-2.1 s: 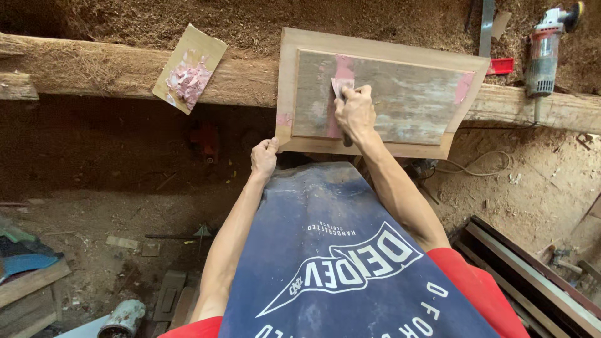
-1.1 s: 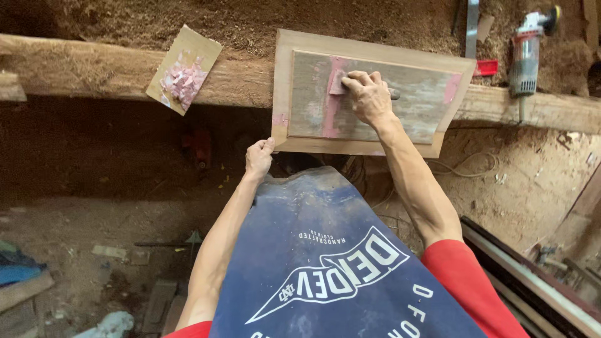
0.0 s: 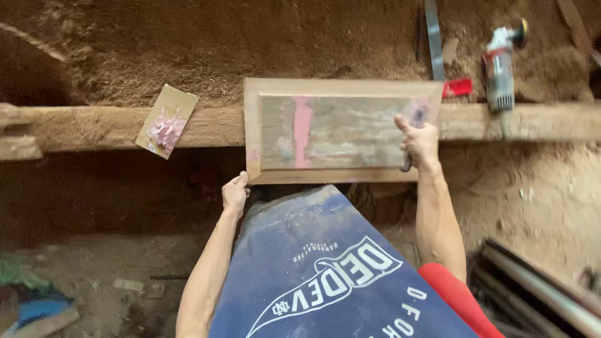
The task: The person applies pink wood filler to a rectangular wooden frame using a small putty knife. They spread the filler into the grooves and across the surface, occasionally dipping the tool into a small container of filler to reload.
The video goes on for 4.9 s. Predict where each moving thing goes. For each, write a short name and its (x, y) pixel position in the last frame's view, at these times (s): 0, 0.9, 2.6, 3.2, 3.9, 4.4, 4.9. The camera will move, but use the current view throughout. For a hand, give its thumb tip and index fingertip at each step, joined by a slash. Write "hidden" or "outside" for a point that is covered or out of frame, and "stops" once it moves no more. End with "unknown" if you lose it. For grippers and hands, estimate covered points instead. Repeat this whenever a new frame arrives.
putty knife: (416, 127) hidden outside outside outside outside outside
wooden framed panel with short crosswise pink stripe: (340, 131) (314, 118) outside outside outside outside outside
left hand: (245, 172)/(251, 177) (258, 172)/(267, 173) outside outside outside outside outside
right hand: (399, 117)/(404, 128) (337, 116)/(345, 119) outside outside outside outside outside

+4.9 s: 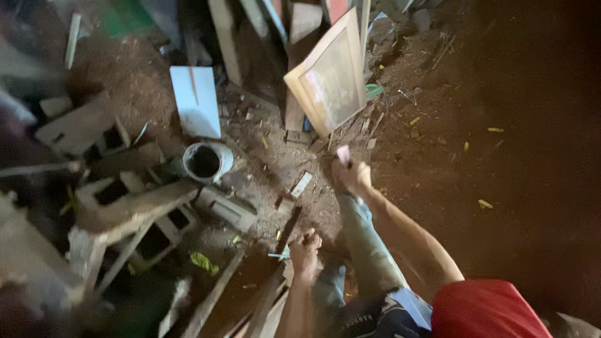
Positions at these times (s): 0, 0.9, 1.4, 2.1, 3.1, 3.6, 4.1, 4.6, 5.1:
putty knife: (346, 160) outside outside outside outside outside outside outside outside
wooden framed panel with white patches and long seam: (258, 336) (258, 336) outside outside outside outside outside outside outside
left hand: (316, 235)/(314, 230) outside outside outside outside outside outside outside outside
right hand: (342, 164)/(345, 169) outside outside outside outside outside outside outside outside

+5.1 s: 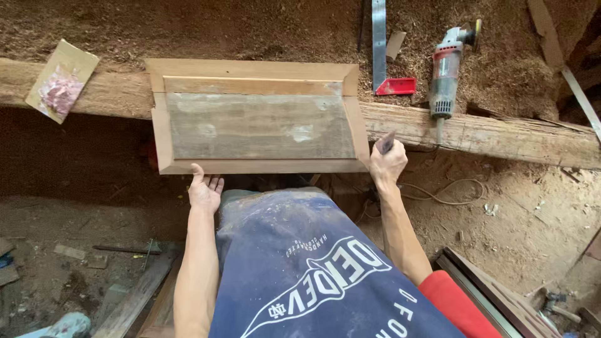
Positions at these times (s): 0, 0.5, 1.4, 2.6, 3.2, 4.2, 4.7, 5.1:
putty knife: (386, 146) (263, 124) (67, 88) (266, 123) (379, 99) (370, 100) (365, 112) (365, 110)
left hand: (193, 165)/(208, 164) (136, 179)/(144, 176) (35, 104)/(47, 109) (57, 119)/(52, 115) (190, 147)/(173, 144) (189, 143)/(177, 140) stops
right hand: (379, 139)/(385, 145) (253, 137)/(263, 108) (85, 94)/(69, 90) (263, 131)/(268, 123) (383, 106)/(375, 96) (372, 111)/(364, 103) (369, 121)/(364, 113) (369, 118)/(361, 111)

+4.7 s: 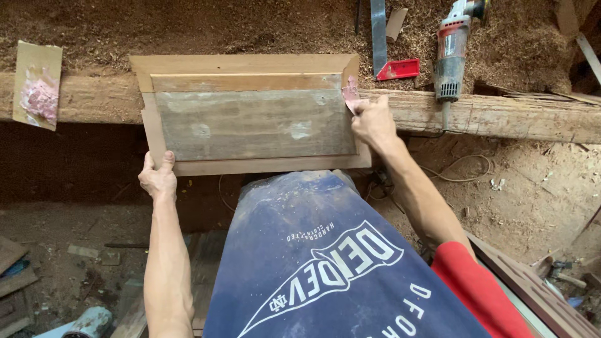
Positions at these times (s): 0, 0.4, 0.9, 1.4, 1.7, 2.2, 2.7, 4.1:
putty knife: (356, 106) (356, 105) (361, 110) (356, 102) (330, 103) (315, 102) (277, 102) (365, 90)
right hand: (360, 116)/(355, 108) (360, 114)/(351, 105) (363, 119)/(359, 111) (358, 110)/(353, 100) (324, 118)/(327, 104) (314, 109)/(313, 99) (270, 115)/(274, 102) (376, 101)/(361, 88)

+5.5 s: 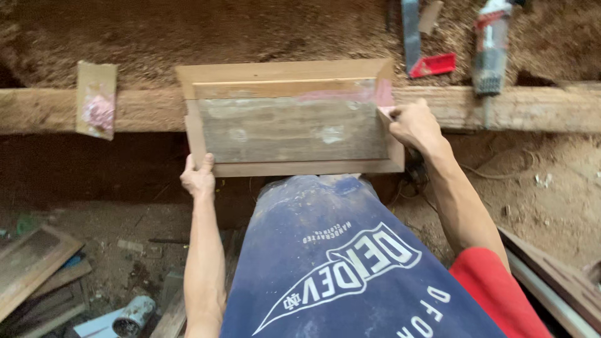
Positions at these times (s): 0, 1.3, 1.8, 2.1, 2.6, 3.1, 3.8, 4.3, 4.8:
putty knife: (388, 115) (248, 113) (214, 113) (201, 109) (294, 99) (247, 120) (200, 116) (211, 130) (333, 176)
wooden framed panel with white patches and long seam: (291, 120) (283, 117) (279, 116) (277, 116) (289, 117) (295, 119) (284, 117) (286, 116) (295, 122)
right hand: (393, 119)/(385, 108) (245, 122)/(246, 108) (208, 123)/(212, 109) (212, 130)/(199, 109) (280, 108)/(285, 105) (255, 129)/(246, 116) (197, 125)/(201, 117) (210, 141)/(215, 126) (326, 182)/(341, 175)

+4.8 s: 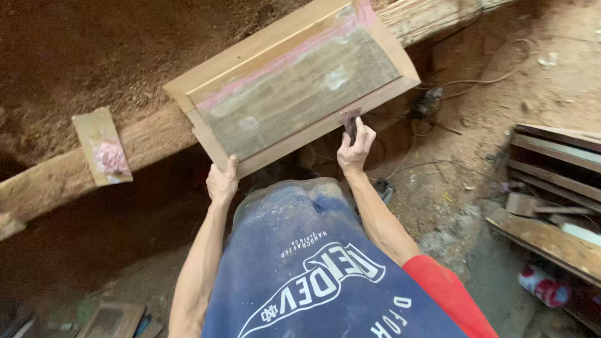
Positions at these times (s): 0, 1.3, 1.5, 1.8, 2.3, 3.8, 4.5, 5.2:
putty knife: (351, 125) (239, 132) (198, 122) (182, 125) (178, 125) (432, 76) (463, 98) (354, 62)
wooden framed panel with white patches and long seam: (293, 89) (292, 80) (288, 83) (284, 83) (285, 83) (293, 88) (294, 114) (270, 113)
left hand: (235, 157)/(225, 166) (233, 157)/(222, 167) (230, 159)/(222, 166) (231, 162)/(225, 164) (236, 163)/(224, 159) (213, 153)/(221, 159) (200, 189)/(205, 194) (208, 163)/(204, 170)
right hand: (347, 134)/(359, 119) (244, 143)/(240, 136) (207, 134)/(198, 118) (192, 140)/(184, 118) (181, 138)/(182, 127) (418, 63)/(419, 70) (443, 94)/(453, 95) (341, 81)/(354, 47)

